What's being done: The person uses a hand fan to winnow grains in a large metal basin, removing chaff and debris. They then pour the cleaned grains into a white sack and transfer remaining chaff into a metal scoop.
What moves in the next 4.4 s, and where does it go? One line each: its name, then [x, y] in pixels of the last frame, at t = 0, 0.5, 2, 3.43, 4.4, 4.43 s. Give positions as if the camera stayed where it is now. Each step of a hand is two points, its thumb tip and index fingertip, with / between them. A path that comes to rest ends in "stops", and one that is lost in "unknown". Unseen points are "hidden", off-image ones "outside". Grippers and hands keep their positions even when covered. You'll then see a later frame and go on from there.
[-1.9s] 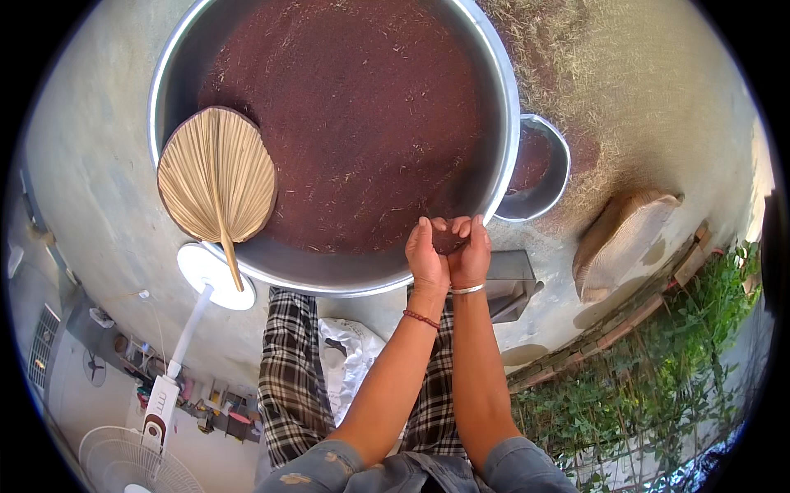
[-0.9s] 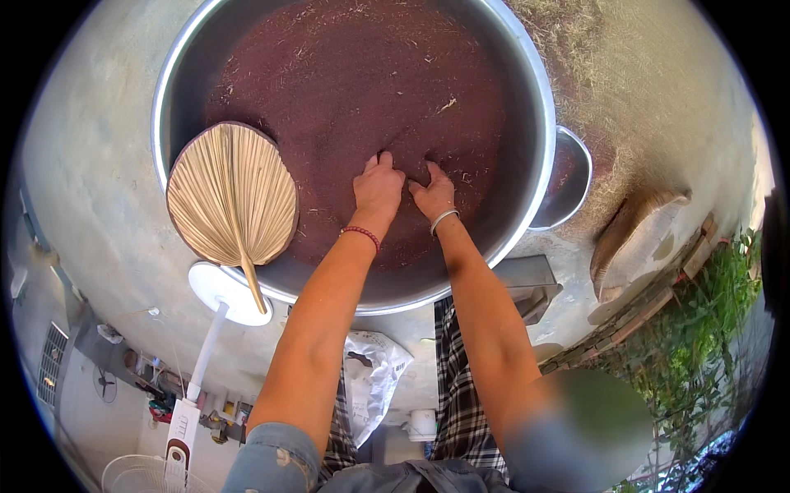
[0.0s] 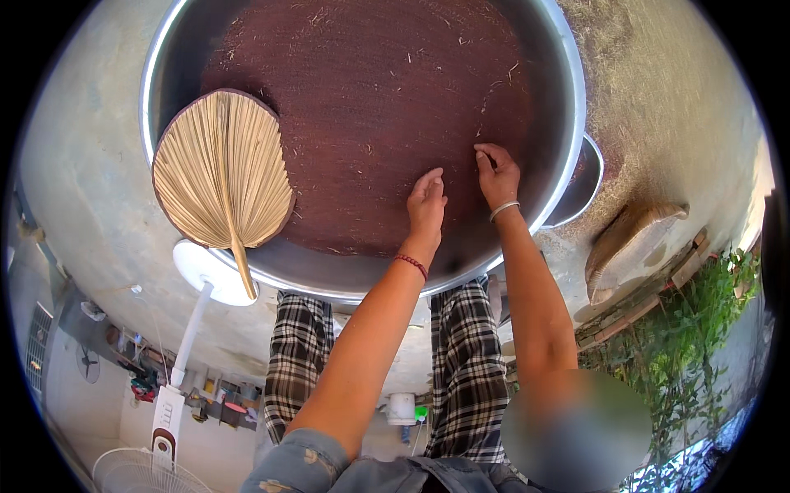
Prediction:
palm-leaf hand fan: [223, 174] [223, 174] [223, 174] [223, 174] [235, 154] [231, 155]
left hand: [437, 179]/[441, 170] [421, 197]/[429, 197] [473, 216]/[483, 224] [306, 268]/[292, 268] [260, 249]/[253, 247] [258, 252]/[251, 251]
right hand: [479, 154]/[477, 147] [470, 197]/[458, 205] [516, 209]/[505, 224] [564, 236]/[559, 236] [422, 328]/[418, 327] [423, 330]/[418, 329]

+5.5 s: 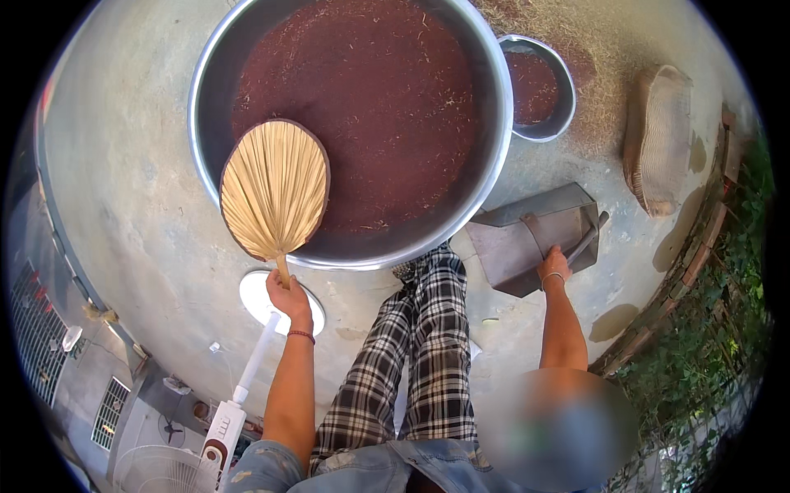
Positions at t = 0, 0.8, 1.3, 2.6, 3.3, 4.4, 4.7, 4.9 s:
palm-leaf hand fan: [275, 194] [276, 214] [278, 210] [265, 186] [248, 198] [201, 165] [244, 157] [349, 196]
metal scoop with handle: [537, 239] [585, 158] outside outside stops
white woven sack: [402, 394] [402, 394] [402, 394] [402, 394] [402, 394] [358, 362] stops
left hand: [292, 277]/[278, 271] [288, 298]/[280, 294] [299, 296]/[288, 294] [331, 243]/[319, 245] [335, 330]/[310, 330] [370, 411]/[351, 412] stops
right hand: [543, 261]/[552, 252] [659, 119]/[656, 103] outside [585, 204]/[584, 203] [499, 203]/[500, 201] [340, 160]/[346, 181] [425, 184]/[431, 227] [474, 239]/[480, 271]

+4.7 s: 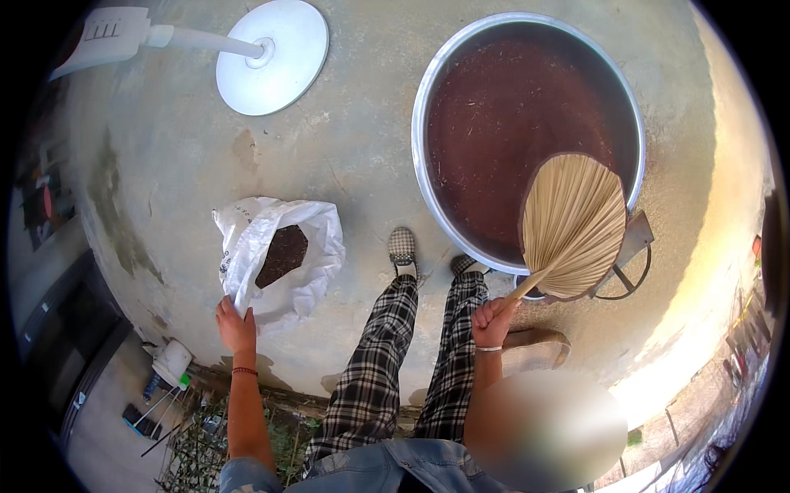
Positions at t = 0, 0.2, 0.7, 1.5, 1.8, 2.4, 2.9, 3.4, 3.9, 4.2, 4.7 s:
palm-leaf hand fan: [571, 228] [504, 254] [562, 242] [581, 201] [580, 141] [307, 76] stops
white woven sack: [279, 259] [280, 254] [280, 259] [280, 255] [279, 254] [290, 259] [293, 288] [327, 344] [453, 333] [528, 339] [564, 389]
left hand: [248, 313]/[228, 298] [249, 308]/[230, 293] [252, 310]/[233, 295] [256, 313]/[235, 297] [257, 310]/[231, 298] [258, 314]/[250, 310] [252, 359]/[253, 346] [219, 468]/[231, 450] [331, 305]/[355, 297] [369, 317]/[378, 300] [438, 463]/[450, 421]
right hand: [517, 299]/[493, 309] [463, 309]/[447, 323] [493, 318]/[475, 333] [608, 313]/[606, 329] [568, 269]/[559, 291] [369, 188]/[376, 197] [294, 369]/[273, 341] [296, 466]/[278, 444] unknown

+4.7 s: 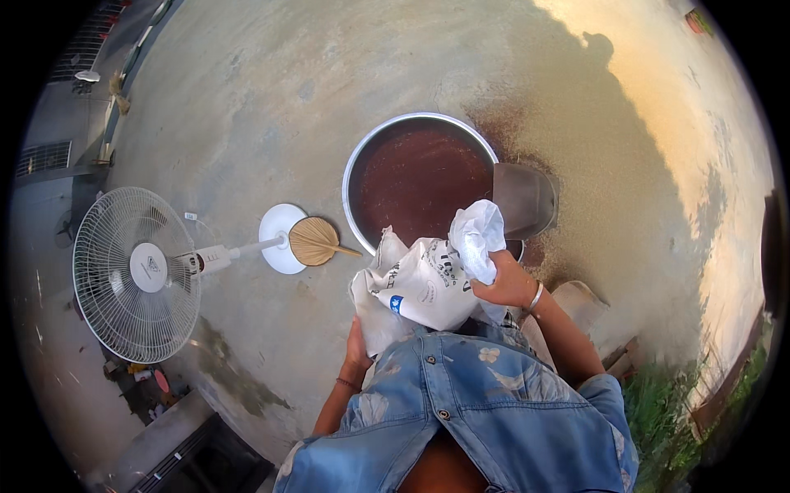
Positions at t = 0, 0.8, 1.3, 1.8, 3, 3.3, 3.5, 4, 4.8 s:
white woven sack: [426, 277] [455, 228] [466, 222] [464, 227] [478, 226] [484, 218] stops
left hand: [357, 314]/[372, 309] [401, 278]/[407, 276] [425, 268]/[427, 266] [431, 263]/[431, 264] [408, 242]/[405, 236] [420, 237]/[414, 230] [428, 236]/[422, 230] [438, 241]/[431, 236] [442, 247]/[434, 243]
right hand: [468, 284]/[465, 269] [458, 220]/[459, 213] [455, 232]/[452, 215] [440, 284]/[433, 264] [500, 268]/[497, 263] [504, 257]/[502, 252] [504, 250]/[502, 247] [518, 243]/[515, 239] [524, 248]/[523, 246]

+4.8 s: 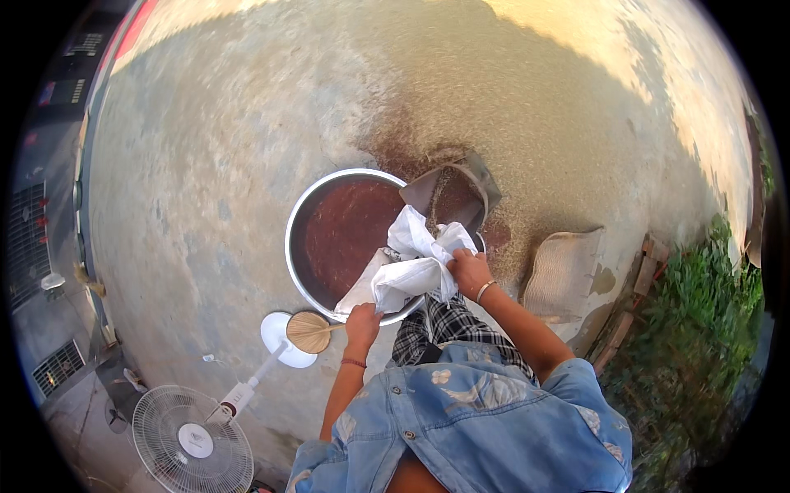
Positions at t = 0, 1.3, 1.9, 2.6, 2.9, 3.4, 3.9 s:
white woven sack: [407, 265] [417, 261] [422, 248] [427, 241] [430, 239] [435, 241] [438, 243]
left hand: [383, 314]/[374, 314] [384, 315]/[374, 313] [374, 297]/[365, 295] [376, 283]/[367, 281] [382, 283]/[375, 280] [398, 285]/[390, 282] [404, 289]/[396, 286]
right hand: [455, 274]/[455, 270] [465, 273]/[465, 269] [463, 273]/[463, 266] [469, 273]/[470, 269] [472, 271]/[473, 267] [475, 263]/[476, 258] [482, 262]/[485, 254]

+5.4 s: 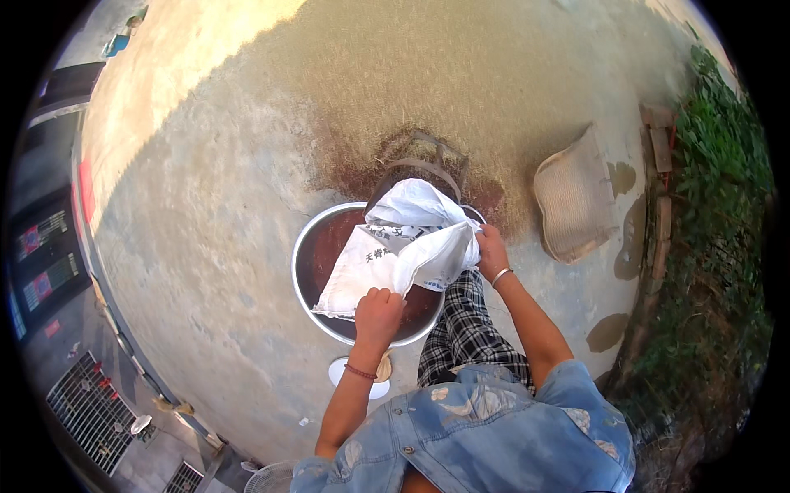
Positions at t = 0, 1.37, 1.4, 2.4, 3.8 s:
white woven sack: [402, 246] [403, 237] [403, 239] [389, 257] [399, 294]
left hand: [402, 308]/[393, 309] [415, 292]/[407, 291] [415, 293]/[407, 292] [346, 327]/[341, 327] [389, 352]/[385, 350]
right hand: [470, 248]/[472, 237] [476, 247]/[475, 238] [476, 247]/[474, 238] [430, 295]/[430, 289] [424, 384]/[421, 376]

